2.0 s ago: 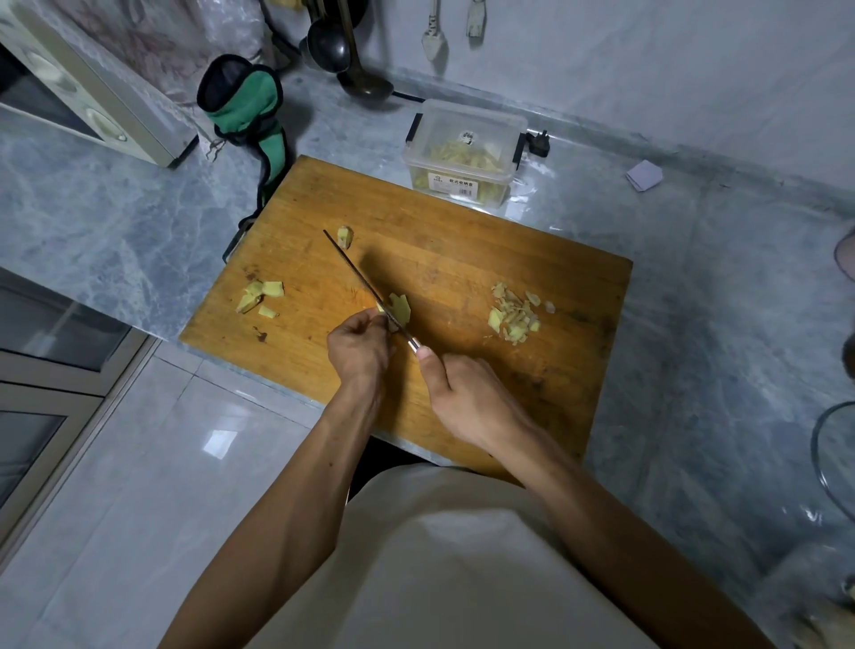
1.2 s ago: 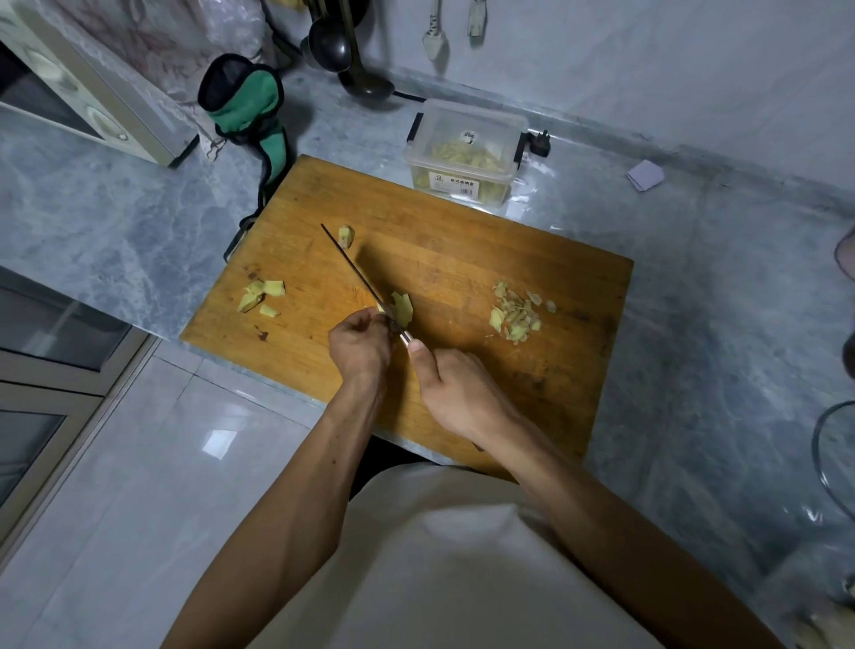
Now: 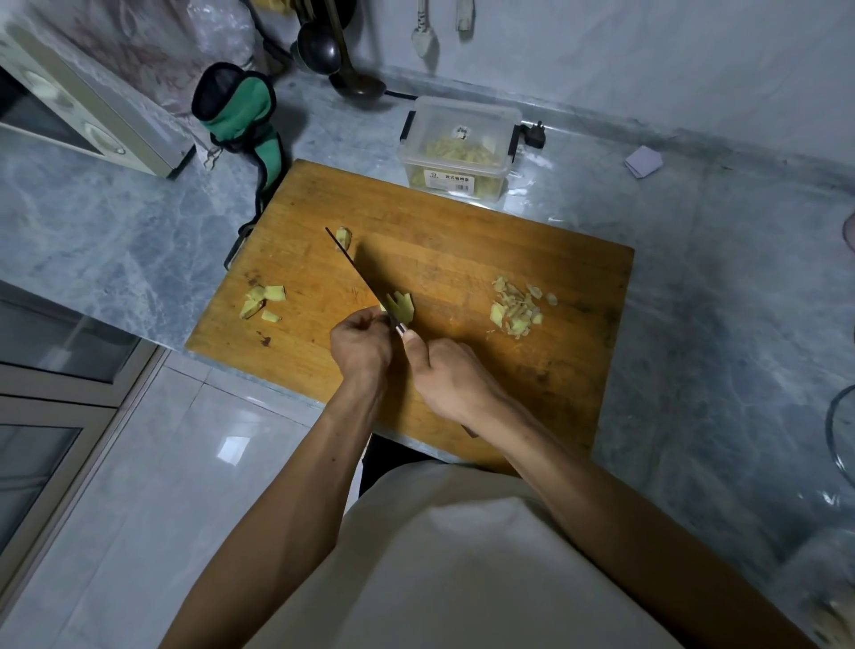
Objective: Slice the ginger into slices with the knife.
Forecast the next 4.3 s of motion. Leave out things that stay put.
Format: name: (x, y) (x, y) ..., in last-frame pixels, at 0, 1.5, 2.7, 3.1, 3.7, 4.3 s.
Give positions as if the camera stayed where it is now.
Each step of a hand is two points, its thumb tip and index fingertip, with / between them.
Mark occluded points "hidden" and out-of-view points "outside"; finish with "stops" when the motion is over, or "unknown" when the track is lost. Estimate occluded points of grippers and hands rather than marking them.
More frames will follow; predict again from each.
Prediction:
right hand: (408, 327)/(423, 383) (430, 340)/(440, 398) (431, 345)/(446, 402) (422, 338)/(442, 396) (421, 342)/(436, 400) (414, 333)/(431, 391)

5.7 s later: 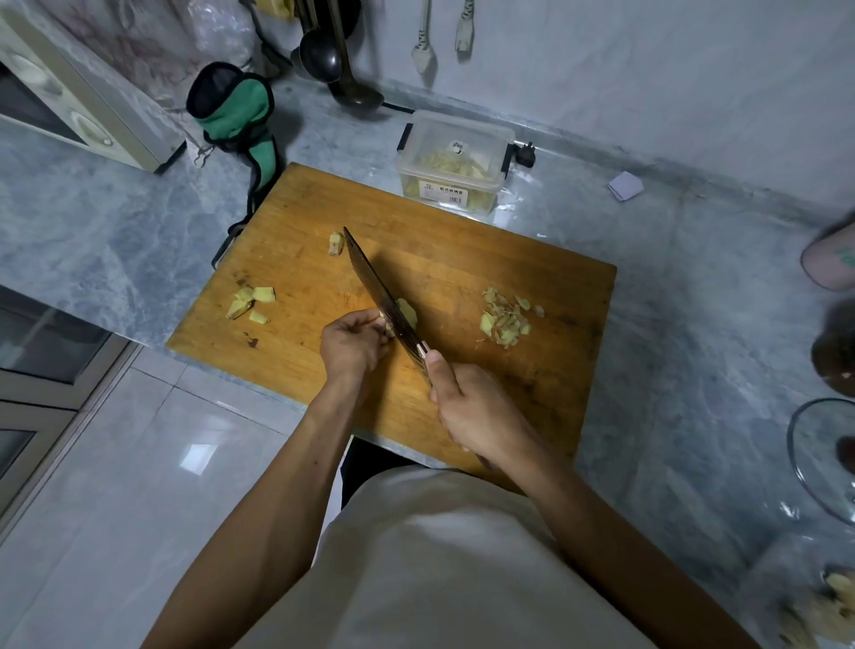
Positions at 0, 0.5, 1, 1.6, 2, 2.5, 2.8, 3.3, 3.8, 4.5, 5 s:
cleaver with wooden handle: (382, 297) (389, 297) (386, 299) (389, 298) (386, 295) (385, 295) (381, 291) (379, 289) (382, 286) (379, 280) (408, 279)
larger ginger chunk: (386, 322) (388, 323) (388, 325) (388, 324) (389, 323) (389, 323) (388, 323) (386, 321) (387, 313) (386, 307) (390, 302)
left hand: (381, 321)/(384, 315) (385, 321)/(386, 314) (378, 337)/(381, 312) (378, 343)/(381, 316) (381, 343)/(383, 314) (380, 342)/(382, 315) (381, 342)/(383, 317) (383, 330)/(386, 323) (383, 323)/(391, 314) stops
right hand: (429, 348)/(437, 409) (435, 349)/(440, 409) (433, 351)/(439, 411) (436, 349)/(442, 407) (434, 348)/(436, 405) (432, 348)/(432, 401) (427, 342)/(433, 399) (423, 343)/(435, 400) (427, 335)/(430, 394) (421, 331)/(429, 388) (446, 318)/(442, 372)

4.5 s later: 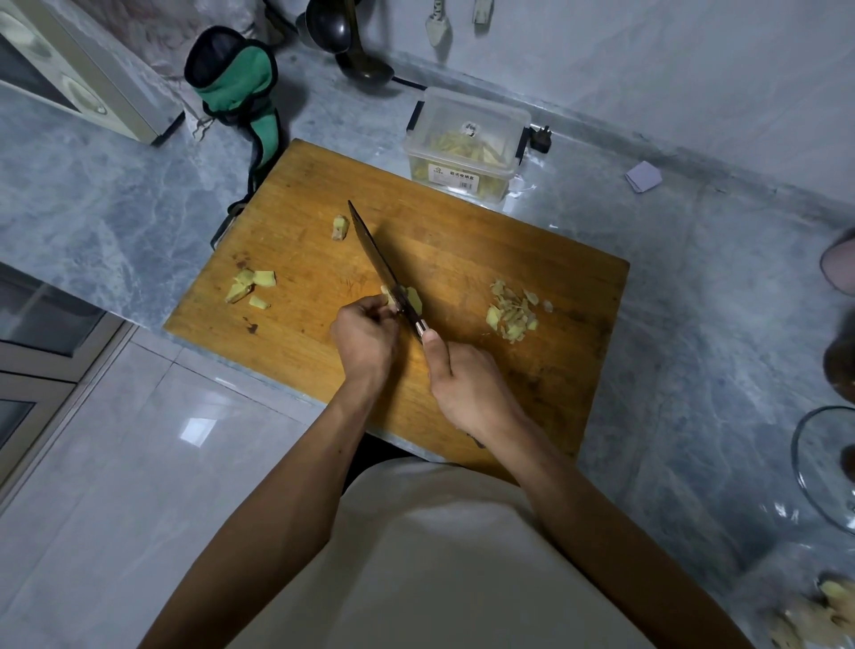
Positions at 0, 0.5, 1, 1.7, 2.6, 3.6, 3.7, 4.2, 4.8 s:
cleaver with wooden handle: (385, 272) (415, 271) (418, 271) (417, 273) (424, 274) (396, 284) (395, 285) (385, 289) (375, 285)
larger ginger chunk: (390, 297) (395, 292) (393, 291) (379, 288) (383, 286) (381, 314) stops
left hand: (387, 312)/(394, 304) (389, 307)/(392, 297) (389, 306)/(389, 294) (378, 297)/(379, 293) (380, 295)/(382, 292) (374, 315)/(378, 314) (377, 314)/(380, 305) (373, 319)/(383, 307) (373, 319)/(387, 313)
right hand: (427, 327)/(433, 385) (453, 313)/(447, 369) (454, 313)/(446, 365) (465, 312)/(448, 364) (469, 315)/(447, 367) (434, 331)/(428, 385) (434, 335)/(429, 386) (417, 343)/(418, 395) (406, 343)/(410, 396)

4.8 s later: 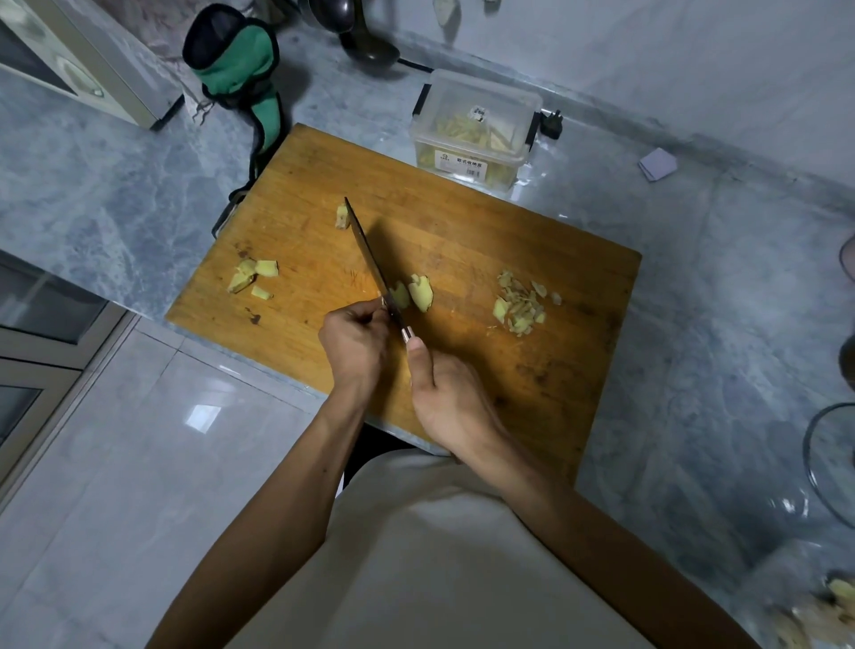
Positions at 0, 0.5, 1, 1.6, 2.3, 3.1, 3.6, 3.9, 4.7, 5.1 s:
cleaver with wooden handle: (379, 277) (390, 272) (395, 278) (413, 273) (413, 271) (417, 270) (404, 268) (403, 269) (405, 277) (403, 279)
larger ginger chunk: (387, 301) (388, 296) (389, 294) (397, 289) (397, 287) (396, 282) (388, 279) stops
left hand: (377, 311)/(392, 305) (385, 309)/(399, 305) (386, 306)/(399, 300) (396, 303)/(401, 293) (391, 304)/(391, 291) (389, 296)/(393, 284) (384, 298)/(390, 286) (384, 297)/(392, 289) (383, 300)/(396, 287) (380, 301)/(392, 293)
right hand: (412, 337)/(415, 390) (424, 325)/(424, 393) (430, 332)/(432, 399) (448, 318)/(445, 379) (447, 320)/(442, 381) (450, 318)/(441, 375) (437, 320)/(431, 379) (432, 312)/(427, 380) (437, 314)/(432, 377) (430, 325)/(426, 389)

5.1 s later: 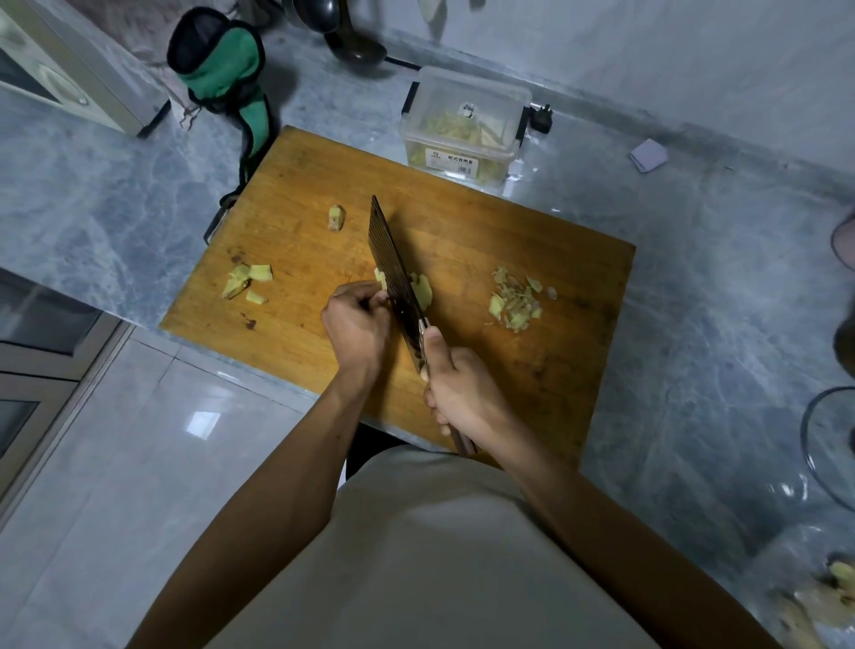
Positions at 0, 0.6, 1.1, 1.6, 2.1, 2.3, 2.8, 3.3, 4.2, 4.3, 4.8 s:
cleaver with wooden handle: (397, 278) (407, 274) (444, 267) (447, 282) (376, 240) (365, 227) (383, 215) (369, 190) (399, 260) (397, 262) (392, 287)
larger ginger chunk: (381, 278) (371, 280) (373, 299) hidden hidden hidden hidden hidden hidden hidden hidden
small ginger knob: (335, 218) (335, 218) (335, 218) (335, 218) (335, 218) (335, 218) (335, 218) (335, 219) (379, 300) stops
bunch of ginger slices: (422, 290) (422, 290) (422, 290) (408, 290) (290, 274) (273, 275) stops
left hand: (375, 302)/(387, 293) (365, 289)/(364, 277) (367, 295)/(357, 282) (397, 305)/(411, 284) (279, 302)/(288, 277) (303, 311)/(317, 286) (346, 286)/(353, 286) (323, 226)/(324, 210) (379, 302)/(375, 309) (384, 303)/(377, 306) (375, 313)/(385, 304)
right hand: (426, 324)/(424, 388) (446, 317)/(446, 375) (485, 316)/(492, 378) (479, 322)/(479, 380) (419, 287)/(422, 346) (409, 276)/(417, 335) (425, 260)/(430, 323) (411, 232)/(416, 297) (442, 306)/(448, 358) (442, 311)/(451, 363) (446, 332)/(455, 385)

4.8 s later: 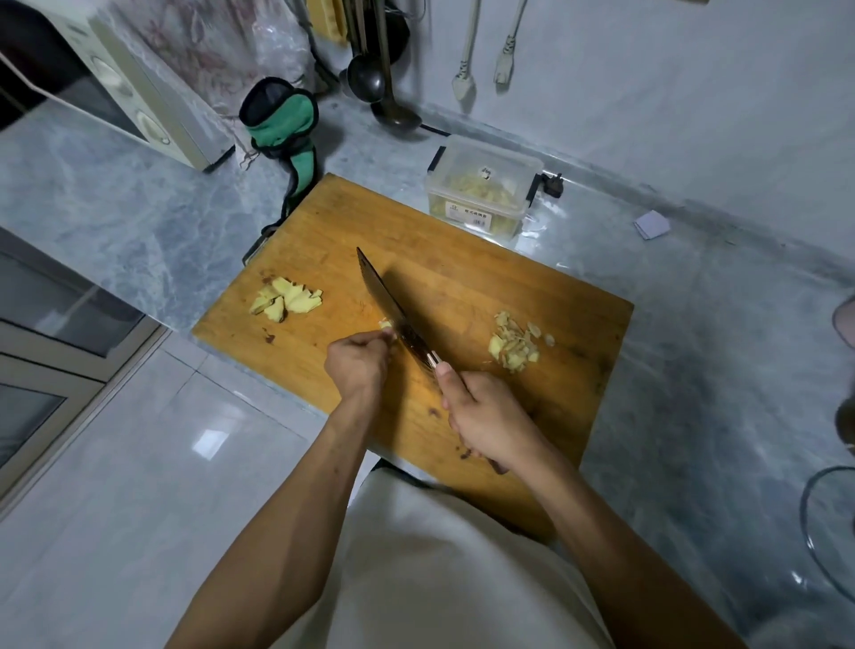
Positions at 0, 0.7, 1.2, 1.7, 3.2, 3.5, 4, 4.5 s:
cleaver with wooden handle: (395, 314) (390, 319) (386, 319) (381, 318) (388, 312) (388, 313) (384, 306) (381, 300)
right hand: (439, 359)/(443, 411) (433, 364)/(450, 415) (428, 362)/(440, 413) (421, 365)/(434, 416) (431, 356)/(438, 408) (428, 358)/(438, 414) (424, 351)/(435, 409) (419, 344)/(426, 402)

